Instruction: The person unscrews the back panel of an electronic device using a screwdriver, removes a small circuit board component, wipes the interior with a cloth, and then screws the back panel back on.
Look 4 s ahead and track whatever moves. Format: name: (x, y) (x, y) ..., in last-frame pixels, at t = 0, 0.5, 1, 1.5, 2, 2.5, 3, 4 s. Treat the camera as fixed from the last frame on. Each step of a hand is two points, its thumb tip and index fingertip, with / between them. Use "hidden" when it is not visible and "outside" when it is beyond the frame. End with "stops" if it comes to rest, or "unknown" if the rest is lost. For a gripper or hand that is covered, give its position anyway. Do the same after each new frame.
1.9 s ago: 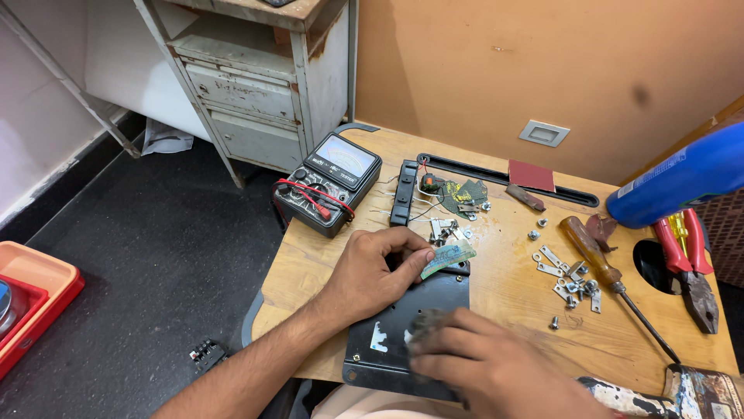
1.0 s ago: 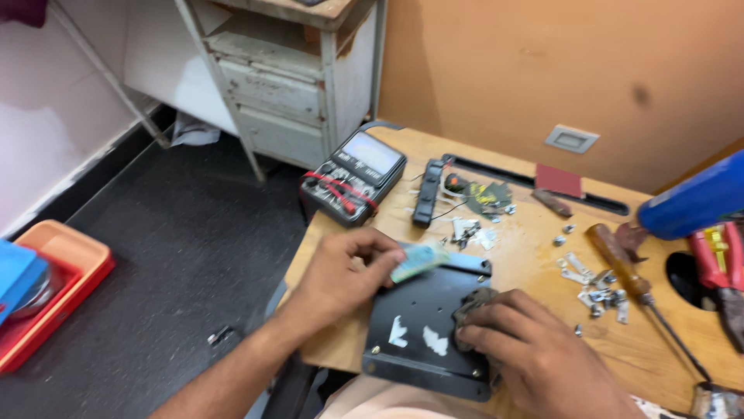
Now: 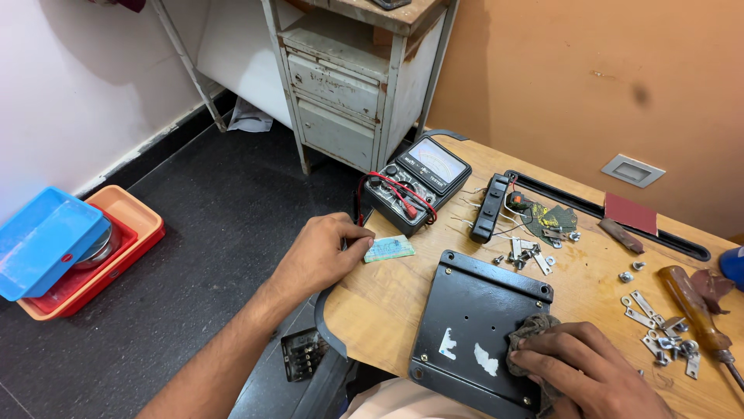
black metal device case: (482, 332) (482, 332) (495, 327) (511, 332) (528, 322) (548, 314) (549, 292) (544, 298)
gray-brown cloth: (531, 343) (522, 340) (507, 332) (545, 346) (517, 333) (521, 335) (532, 305) (707, 284)
left hand: (370, 241)/(371, 235) (438, 328)/(416, 297) (472, 329)/(461, 301) (508, 302)/(494, 280) (501, 259)/(510, 228) (502, 255)/(547, 219) (484, 256)/(543, 217) (479, 262)/(529, 192)
right hand: (550, 386)/(521, 358) (534, 375)/(514, 339) (504, 354)/(497, 321) (523, 355)/(535, 332) (513, 387)/(509, 361) (487, 401)/(514, 303) (494, 374)/(529, 251) outside/(682, 230)

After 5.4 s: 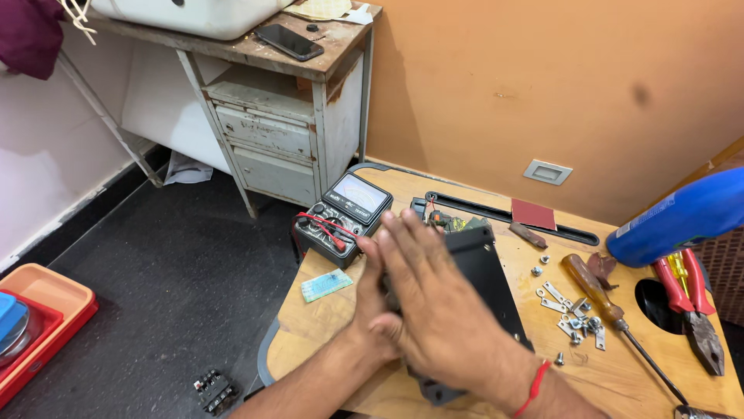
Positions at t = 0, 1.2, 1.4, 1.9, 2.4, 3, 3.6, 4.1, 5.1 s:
black metal device case: (463, 305) (402, 279) (400, 303) (423, 326) (440, 336) (445, 340) stops
gray-brown cloth: (393, 293) (514, 401) stops
amber-handled screwdriver: (613, 314) (613, 314) (613, 314) (609, 292) (675, 299) (535, 266) (520, 253) (508, 255) (492, 268)
left hand: (354, 244)/(422, 226) (324, 232)/(371, 211) (330, 253)/(373, 229) (359, 312)/(374, 272) (420, 343)/(394, 286) outside/(452, 306) stops
right hand: (368, 324)/(379, 237) (573, 293)/(578, 277) (583, 301)/(604, 281) (595, 295)/(606, 273) (679, 291)/(682, 279) (581, 210)/(539, 212) (562, 189)/(521, 214) (540, 193)/(515, 216) (515, 205)/(495, 229)

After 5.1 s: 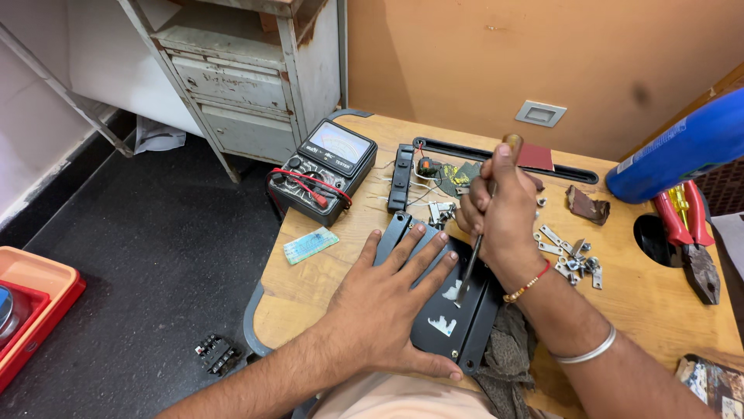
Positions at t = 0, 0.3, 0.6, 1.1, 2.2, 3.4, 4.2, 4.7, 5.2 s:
amber-handled screwdriver: (487, 212) (506, 199) (500, 198) (499, 201) (490, 203) (497, 202) (512, 203) stops
right hand: (509, 146)/(487, 175) (543, 131)/(514, 158) (534, 128)/(509, 157) (527, 131)/(505, 161) (511, 139)/(491, 166) (520, 132)/(500, 161) (538, 132)/(517, 160) stops

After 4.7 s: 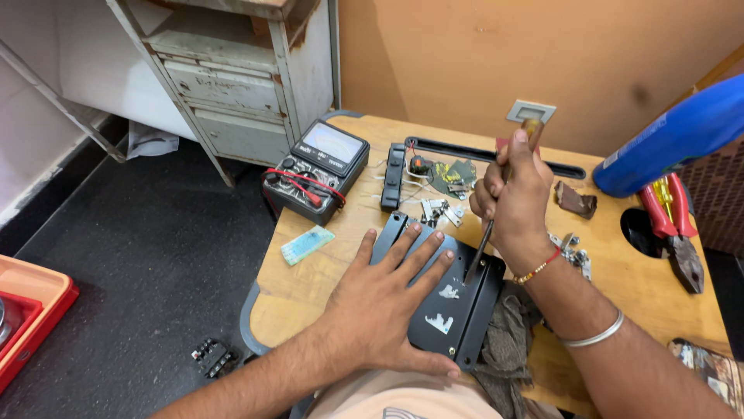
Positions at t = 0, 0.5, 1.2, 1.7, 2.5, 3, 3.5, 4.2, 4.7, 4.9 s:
amber-handled screwdriver: (500, 198) (499, 197) (491, 199) (493, 196) (496, 198) (492, 201) (493, 198) (481, 204) (487, 203) (486, 199)
right hand: (526, 131)/(505, 159) (527, 130)/(506, 160) (514, 136)/(493, 165) (521, 129)/(500, 155) (521, 133)/(501, 160) (512, 136)/(492, 166) (517, 132)/(496, 161) (507, 138)/(484, 167) (514, 135)/(489, 162) (510, 134)/(486, 161)

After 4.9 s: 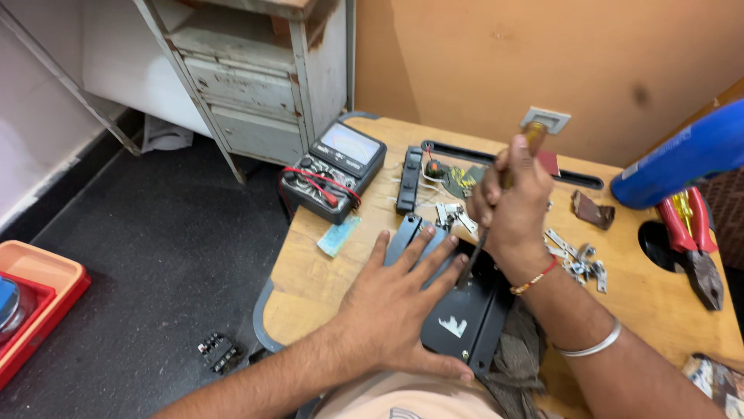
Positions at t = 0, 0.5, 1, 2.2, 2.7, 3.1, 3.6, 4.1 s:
amber-handled screwdriver: (502, 203) (492, 231) (507, 228) (505, 232) (514, 225) (507, 230) (510, 232) (513, 223)
left hand: (464, 379)/(453, 256) (462, 373)/(454, 251) (462, 372)/(453, 252) (466, 374)/(455, 252) (469, 376)/(456, 253) (468, 372)/(455, 250) (469, 373)/(456, 248) (477, 370)/(460, 238)
right hand: (529, 138)/(503, 165) (516, 167)/(491, 197) (543, 165)/(512, 193) (531, 169)/(506, 198) (545, 158)/(518, 186) (536, 169)/(511, 197) (542, 166)/(516, 193) (548, 158)/(519, 182)

